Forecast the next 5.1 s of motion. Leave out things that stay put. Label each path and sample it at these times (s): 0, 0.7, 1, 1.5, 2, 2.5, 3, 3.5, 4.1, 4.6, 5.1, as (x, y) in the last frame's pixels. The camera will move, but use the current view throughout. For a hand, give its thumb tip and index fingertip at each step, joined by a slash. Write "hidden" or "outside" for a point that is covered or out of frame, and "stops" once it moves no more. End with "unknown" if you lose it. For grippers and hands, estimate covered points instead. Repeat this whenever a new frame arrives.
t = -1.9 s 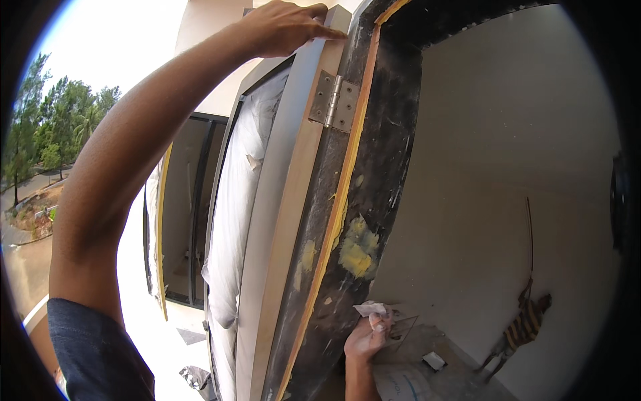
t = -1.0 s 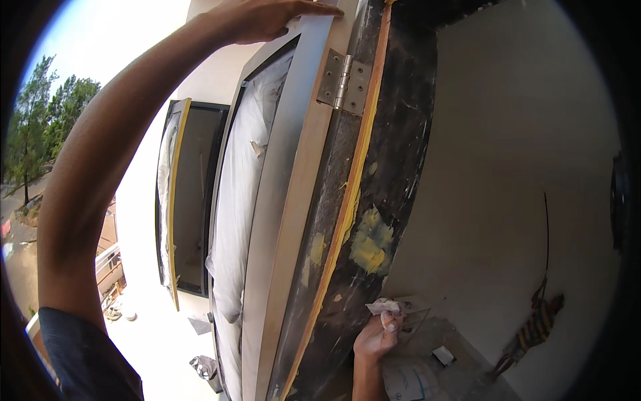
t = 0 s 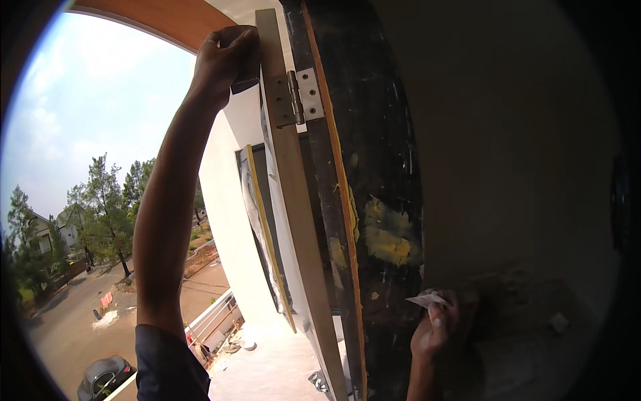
dark brown folded sandpaper: (245, 62) (249, 39) (255, 55) (252, 31) (258, 38) (257, 57) (263, 27) (261, 42) (265, 26) (251, 40) (259, 22)
left hand: (250, 31)/(242, 31) (260, 20)/(242, 24) (263, 27)/(237, 32) (261, 18)/(232, 17) (261, 22)/(231, 22) (274, 34)/(239, 29) (274, 17)/(235, 12) (274, 20)/(234, 17) (274, 12)/(243, 12) (268, 16)/(233, 18) (270, 10)/(235, 10)

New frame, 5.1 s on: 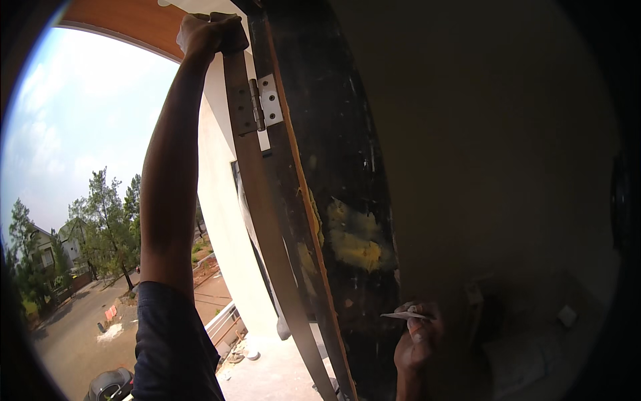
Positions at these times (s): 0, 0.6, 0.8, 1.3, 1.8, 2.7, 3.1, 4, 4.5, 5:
dark brown folded sandpaper: (230, 34) (224, 47) (232, 44) (233, 56) (230, 34) (241, 39) (228, 57) (202, 206) hidden hidden
dusty whitish folded sandpaper: (405, 315) (405, 316) (407, 315) (408, 316) (408, 316) (407, 313) (407, 313) (417, 312) (275, 368) (229, 338)
left hand: (239, 22)/(208, 25) (231, 27)/(208, 30) (237, 27)/(208, 28) (240, 34)/(214, 38) (228, 22)/(198, 21) (245, 22)/(220, 24) (234, 36)/(204, 42) (190, 182)/(189, 177) (315, 358)/(285, 336) (334, 355)/(297, 333)
right hand: (413, 327)/(411, 309) (415, 325)/(412, 310) (417, 326)/(414, 309) (417, 326)/(414, 309) (414, 329)/(412, 309) (417, 324)/(412, 306) (415, 325)/(413, 309) (426, 324)/(422, 307) (289, 372)/(292, 365) (243, 338)/(231, 319)

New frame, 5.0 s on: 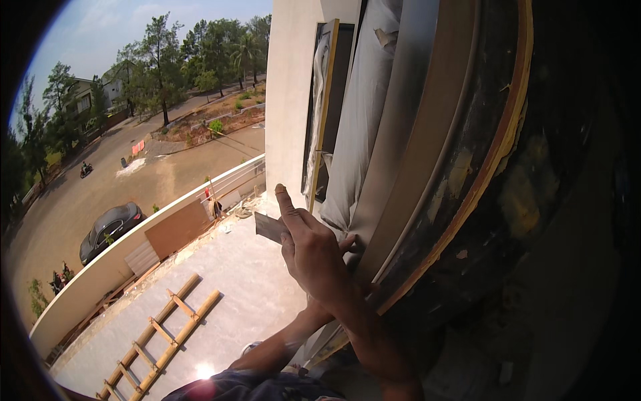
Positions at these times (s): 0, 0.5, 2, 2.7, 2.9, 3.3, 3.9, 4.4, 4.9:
dusty whitish folded sandpaper: (272, 229) (287, 226) hidden hidden hidden hidden hidden hidden hidden
left hand: (370, 284)/(346, 243) (373, 280)/(350, 236) (371, 290)/(356, 230) (375, 292)/(361, 231) (372, 293)/(358, 232) (374, 292)/(361, 231) stops
right hand: (288, 232)/(285, 206) (300, 246)/(304, 235) unknown

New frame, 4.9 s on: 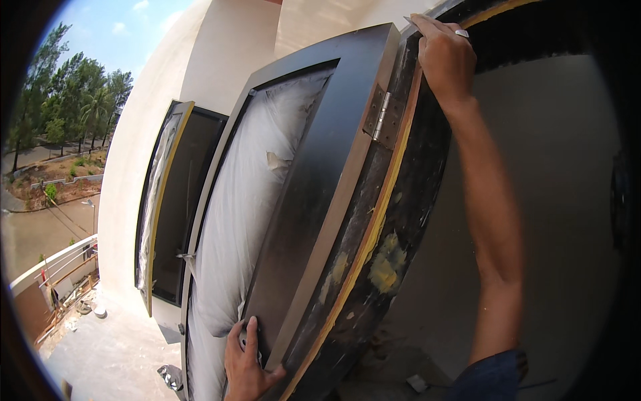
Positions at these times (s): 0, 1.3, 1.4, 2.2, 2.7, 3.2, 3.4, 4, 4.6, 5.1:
dusty whitish folded sandpaper: (414, 24) (403, 47) (405, 56) (401, 43) (401, 80) (413, 59) (401, 81) (399, 74) (414, 48) (415, 46)
right hand: (421, 33)/(410, 20) (412, 55)/(405, 39) (409, 55)/(400, 40) (400, 41)/(397, 25) (406, 87)/(405, 73) (416, 65)/(414, 54) (404, 84)/(400, 68) (406, 79)/(400, 68) (413, 46)/(413, 39) (416, 46)/(416, 41)

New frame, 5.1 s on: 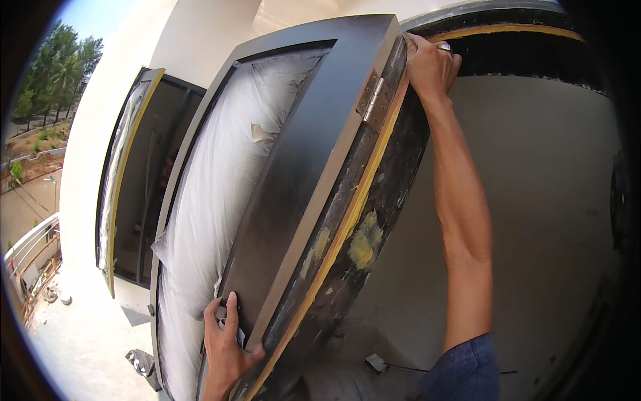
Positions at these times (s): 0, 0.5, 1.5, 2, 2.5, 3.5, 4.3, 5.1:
dusty whitish folded sandpaper: (408, 42) (387, 79) (425, 70) (394, 78) (398, 76) (406, 87) hidden (434, 66)
right hand: (410, 42)/(410, 38) (390, 85)/(387, 74) (428, 75)/(423, 67) (392, 88)/(392, 77) (398, 86)/(398, 78) (429, 95)/(406, 83) (410, 98)/(398, 86) (445, 68)/(429, 58)

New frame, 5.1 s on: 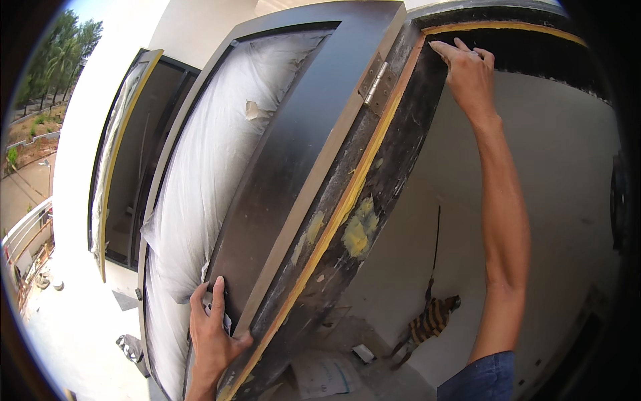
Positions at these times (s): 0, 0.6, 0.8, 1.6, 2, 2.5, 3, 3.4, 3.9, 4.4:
dusty whitish folded sandpaper: (440, 52) hidden hidden (413, 59) (392, 78) (436, 81) (430, 85) (401, 42) (416, 30) (402, 43)
right hand: (451, 54)/(434, 43) (396, 58)/(390, 45) (421, 45)/(414, 36) (429, 66)/(415, 49) (398, 83)/(384, 69) (446, 66)/(433, 71) (435, 60)/(426, 73) (400, 45)/(401, 41) (417, 30)/(420, 27) (405, 48)/(408, 45)

